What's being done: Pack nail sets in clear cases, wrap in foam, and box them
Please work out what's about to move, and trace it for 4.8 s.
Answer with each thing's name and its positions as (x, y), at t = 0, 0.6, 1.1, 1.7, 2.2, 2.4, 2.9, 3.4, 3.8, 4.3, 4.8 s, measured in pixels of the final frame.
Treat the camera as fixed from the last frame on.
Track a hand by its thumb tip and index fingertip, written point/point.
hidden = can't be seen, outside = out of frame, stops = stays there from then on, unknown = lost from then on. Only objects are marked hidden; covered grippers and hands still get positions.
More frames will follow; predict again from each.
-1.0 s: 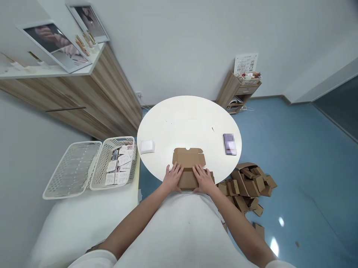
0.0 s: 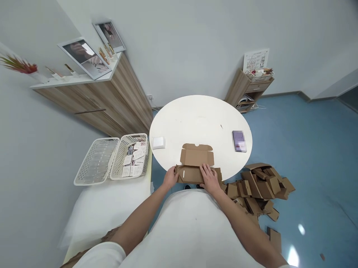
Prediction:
left hand: (177, 173)/(178, 167) (186, 170)/(183, 164) (182, 172)/(183, 170) (181, 173)/(181, 169) (194, 181)/(186, 163) (193, 185)/(189, 162) stops
right hand: (201, 183)/(200, 166) (200, 183)/(199, 165) (198, 183)/(197, 165) (202, 189)/(198, 168) (209, 185)/(204, 174) (208, 185)/(203, 171) (223, 173)/(228, 170) unknown

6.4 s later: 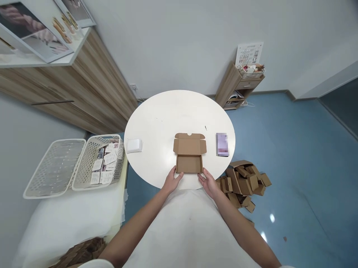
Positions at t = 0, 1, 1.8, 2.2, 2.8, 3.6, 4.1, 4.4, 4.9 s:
brown cardboard mailer box: (190, 155) (192, 144) stops
white foam-wrapped nail case: (134, 145) (134, 145) (134, 145) (134, 145) (135, 146) (151, 160) (174, 158) (185, 158) (187, 155)
left hand: (181, 173)/(176, 166) (187, 163)/(177, 157) (180, 171)/(171, 164) (154, 168)/(149, 162) (134, 151)/(124, 147) (142, 158)/(144, 157) (168, 157)/(170, 155) (184, 157)/(184, 155) (187, 161)/(184, 154)
right hand: (204, 170)/(202, 167) (203, 162)/(205, 157) (196, 175)/(201, 167) (174, 180)/(173, 176) (142, 154)/(145, 147) (150, 157)/(155, 154) (179, 160)/(182, 155) (194, 159)/(194, 154) (196, 157)/(196, 150)

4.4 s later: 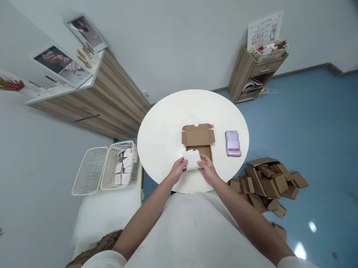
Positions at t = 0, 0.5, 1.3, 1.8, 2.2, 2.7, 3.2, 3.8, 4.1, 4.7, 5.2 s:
brown cardboard mailer box: (199, 142) (199, 142) (199, 142) (198, 147) (197, 152) (196, 153) (196, 154) (196, 162) (197, 163) (196, 167) (196, 163)
left hand: (188, 160)/(190, 157) (193, 163)/(190, 156) (196, 163)/(196, 159) (191, 165)/(188, 158) (186, 169)/(183, 164) (175, 149)/(179, 149) (175, 150)/(186, 151) (175, 155)/(184, 156) (187, 168)/(186, 162) (191, 180)/(185, 166) (186, 166)/(183, 159)
right hand: (198, 161)/(199, 156) (202, 159)/(202, 151) (198, 164)/(200, 155) (204, 169)/(205, 160) (205, 174)/(206, 165) (216, 144)/(213, 142) (219, 145)/(205, 146) (219, 151)/(207, 154) (212, 162)/(207, 161) (207, 177)/(207, 166) (213, 159)/(209, 156)

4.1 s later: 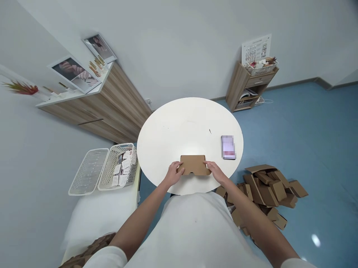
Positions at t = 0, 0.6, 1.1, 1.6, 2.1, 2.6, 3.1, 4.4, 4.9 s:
brown cardboard mailer box: (194, 165) (193, 167) (193, 164) (192, 163) (192, 165) (193, 164) (192, 170) (185, 177) (188, 179)
left hand: (184, 168)/(183, 163) (188, 180)/(182, 167) (182, 166)/(181, 160) (182, 164)/(181, 159) (179, 161)/(182, 162) (179, 166)/(180, 164) (180, 175)/(181, 167) (176, 181)/(176, 173) (178, 181)/(181, 168)
right hand: (208, 163)/(203, 162) (203, 178)/(204, 168) (208, 160)/(205, 157) (207, 158)/(204, 157) (207, 157)/(204, 159) (207, 160)/(205, 159) (206, 171)/(205, 163) unknown

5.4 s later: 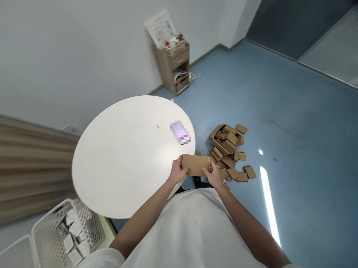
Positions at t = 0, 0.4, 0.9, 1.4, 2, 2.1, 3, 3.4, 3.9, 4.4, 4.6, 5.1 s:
brown cardboard mailer box: (196, 165) (239, 155) (234, 142) hidden hidden hidden hidden hidden hidden hidden hidden hidden
white card of pink press-on nails: hidden hidden hidden hidden hidden hidden hidden (64, 238) (75, 232) (70, 238) (47, 255) outside
left hand: (186, 169)/(182, 156) (226, 159)/(226, 149) (210, 159)/(208, 152) (172, 196)/(168, 191) (156, 261)/(152, 247) outside/(147, 261) outside outside/(67, 263) (91, 229)/(84, 229) (78, 237)/(74, 239) (56, 255)/(46, 258) outside
right hand: (204, 169)/(209, 159) (241, 166)/(249, 161) (226, 158)/(232, 150) (186, 166)/(182, 164) (177, 219)/(169, 210) (175, 229)/(166, 219) (109, 249)/(103, 240) (71, 236)/(68, 235) (79, 227)/(74, 225) (72, 229)/(75, 228) (52, 244)/(58, 239) outside/(89, 263)

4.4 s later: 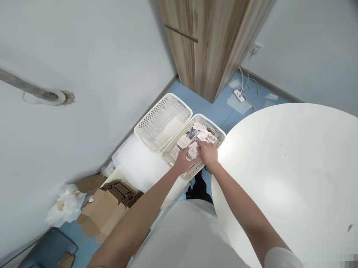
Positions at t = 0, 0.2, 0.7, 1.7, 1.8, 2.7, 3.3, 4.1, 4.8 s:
white card of pink press-on nails: (194, 150) (191, 153) (204, 246) outside outside outside (271, 261) (238, 224) (224, 194)
left hand: (196, 160)/(189, 148) (193, 164)/(186, 148) (195, 239)/(197, 227) outside outside outside (266, 248)/(261, 235) (224, 219)/(229, 206) (208, 201)/(218, 194)
right hand: (199, 148)/(197, 146) (198, 151)/(197, 149) (216, 258)/(215, 244) outside outside outside outside/(293, 257) (236, 234)/(243, 220) (221, 201)/(224, 189)

